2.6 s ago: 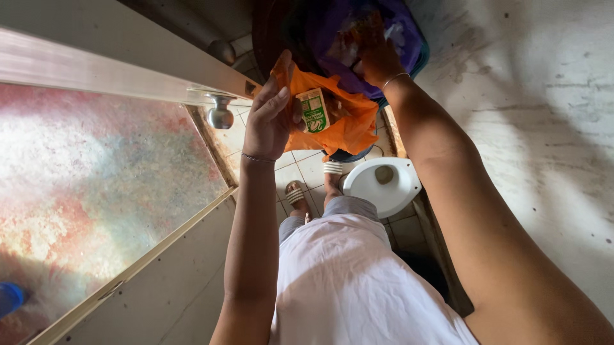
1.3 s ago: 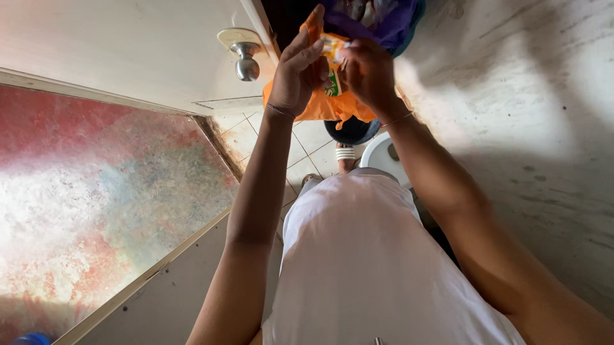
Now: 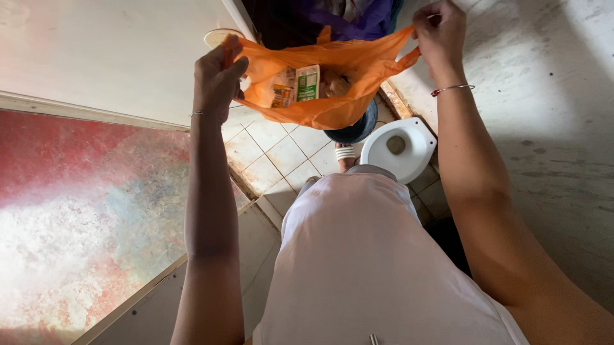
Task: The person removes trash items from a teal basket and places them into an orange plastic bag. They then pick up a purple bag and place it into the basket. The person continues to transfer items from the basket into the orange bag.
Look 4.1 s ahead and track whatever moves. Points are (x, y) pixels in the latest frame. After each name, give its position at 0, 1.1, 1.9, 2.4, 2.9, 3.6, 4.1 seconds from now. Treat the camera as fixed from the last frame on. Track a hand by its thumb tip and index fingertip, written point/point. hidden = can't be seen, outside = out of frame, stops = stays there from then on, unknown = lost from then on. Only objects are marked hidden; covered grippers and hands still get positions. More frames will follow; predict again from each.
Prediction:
orange plastic bag: (317, 84) (331, 66) (328, 33) outside (321, 15) (330, 49) (324, 72)
crumpled white wrapper: hidden hidden outside (341, 3) outside (324, 27) (311, 74)
left hand: (245, 58)/(236, 33) (277, 73)/(255, 28) (302, 10)/outside (292, 3)/outside (290, 10)/outside (281, 63)/(273, 1) (275, 51)/outside
right hand: (417, 16)/(419, 16) (420, 6)/outside outside outside outside (303, 72)/(303, 75) (295, 89)/(290, 79)

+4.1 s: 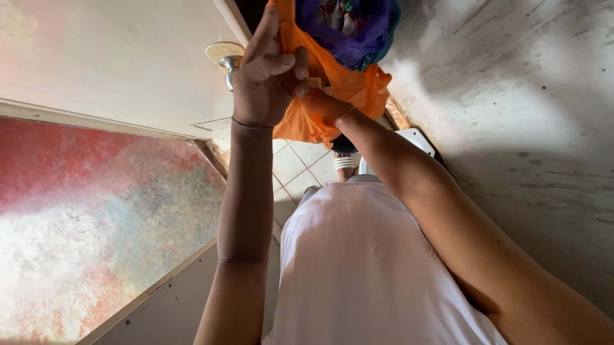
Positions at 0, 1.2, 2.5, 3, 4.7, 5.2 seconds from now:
orange plastic bag: (331, 88) (345, 61) (336, 39) (327, 43) (329, 66) (323, 86)
clear plastic wrapper: hidden hidden hidden hidden outside (346, 4)
left hand: (283, 66)/outside (306, 44)/(295, 11) (290, 26)/outside (291, 34)/(280, 7) (293, 44)/(286, 13) (285, 51)/(284, 15)
right hand: (298, 101)/(293, 91) (370, 42)/(377, 28) (353, 26)/(355, 19) (321, 19)/(325, 1) outside unknown

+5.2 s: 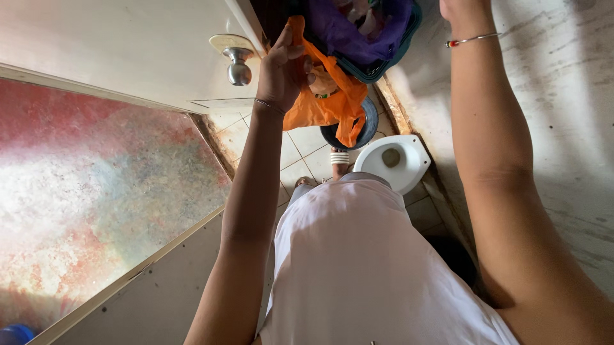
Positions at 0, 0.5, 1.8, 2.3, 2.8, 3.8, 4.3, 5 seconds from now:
orange plastic bag: (328, 94) (332, 109) (322, 122) (341, 119) (363, 128) (335, 142) (342, 174) (340, 150)
crumpled white wrapper: (321, 80) (321, 80) (321, 80) (321, 80) (321, 80) (321, 80) (321, 80) (371, 122)
clear plastic wrapper: (362, 14) (351, 44) hidden hidden hidden hidden hidden hidden
left hand: (294, 55)/(298, 16) (300, 62)/(313, 20) unknown

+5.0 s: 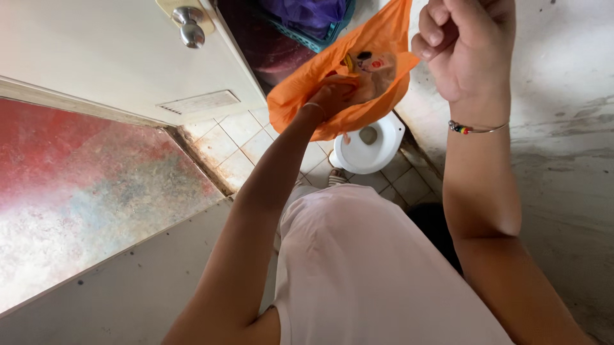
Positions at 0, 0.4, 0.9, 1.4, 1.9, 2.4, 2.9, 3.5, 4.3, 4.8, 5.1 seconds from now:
orange plastic bag: (345, 84) (374, 87) (375, 91) (321, 61) (291, 36) (296, 9) outside outside outside outside outside
crumpled white wrapper: (360, 90) (294, 48) stops
left hand: (351, 99)/(356, 89) (328, 63)/(335, 66) (271, 71)/(267, 73) (270, 39)/(273, 23) (241, 4)/outside outside outside outside outside outside outside
right hand: outside/(453, 21) outside/(463, 15) (490, 3)/(486, 10) (405, 4)/(407, 9) (389, 19)/(390, 23) outside outside outside outside outside outside

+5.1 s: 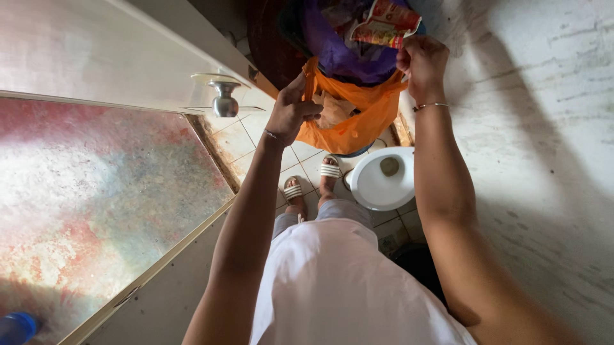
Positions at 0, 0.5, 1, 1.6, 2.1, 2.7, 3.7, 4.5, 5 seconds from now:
orange plastic bag: (347, 111) (331, 146) (336, 162) (331, 162) (331, 144) (341, 114) (318, 88) (324, 146) (319, 148)
red printed sachet: (386, 25) (352, 119) hidden hidden hidden hidden hidden hidden hidden
small yellow-orange wrapper: hidden hidden hidden hidden hidden hidden (329, 22) (347, 101) (343, 105)
left hand: (317, 109)/(316, 65) (331, 160)/(339, 113) (329, 178)/(350, 144) (324, 177)/(343, 146) (295, 149)/(307, 109) (318, 116)/(319, 59) (296, 92)/(289, 49) (325, 151)/(332, 93) (301, 159)/(313, 103)
right hand: (405, 40)/(402, 45) (368, 125)/(367, 129) (379, 141)/(384, 146) (362, 158)/(355, 141) (382, 151)/(406, 115) (383, 102)/(397, 88) (337, 20)/(327, 8) (360, 113)/(353, 104) (355, 123)/(356, 113)

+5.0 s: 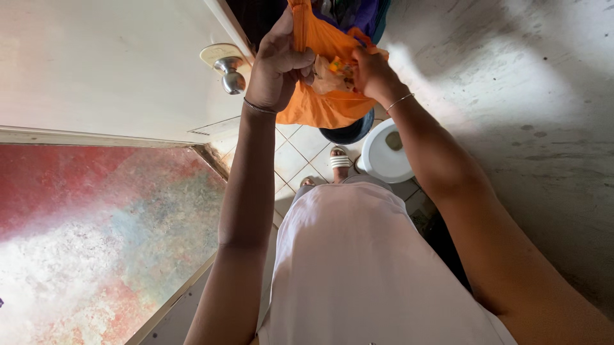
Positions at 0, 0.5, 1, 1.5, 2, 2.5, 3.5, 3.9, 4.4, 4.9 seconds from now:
orange plastic bag: (326, 80) (333, 80) (332, 78) (341, 73) (334, 32) (316, 24) (324, 41) (323, 67) (327, 99) (341, 100)
small yellow-orange wrapper: (341, 69) (352, 76) (354, 79) (354, 79) (354, 79) hidden hidden hidden hidden hidden
crumpled clear plastic bag: hidden hidden hidden hidden outside outside outside outside (340, 43) hidden
left hand: (310, 57)/outside (319, 60)/outside (303, 63)/(304, 14) (312, 59)/(306, 9) (303, 37)/outside (294, 25)/outside (301, 28)/outside (307, 50)/(302, 9) (314, 56)/(319, 5) (330, 51)/(337, 24)
right hand: (355, 66)/(354, 57) (359, 80)/(363, 65) (379, 96)/(396, 49) (384, 91)/(408, 47) (338, 0)/outside (325, 14)/(311, 11) outside outside (352, 36)/(349, 29) (306, 70)/(306, 62)

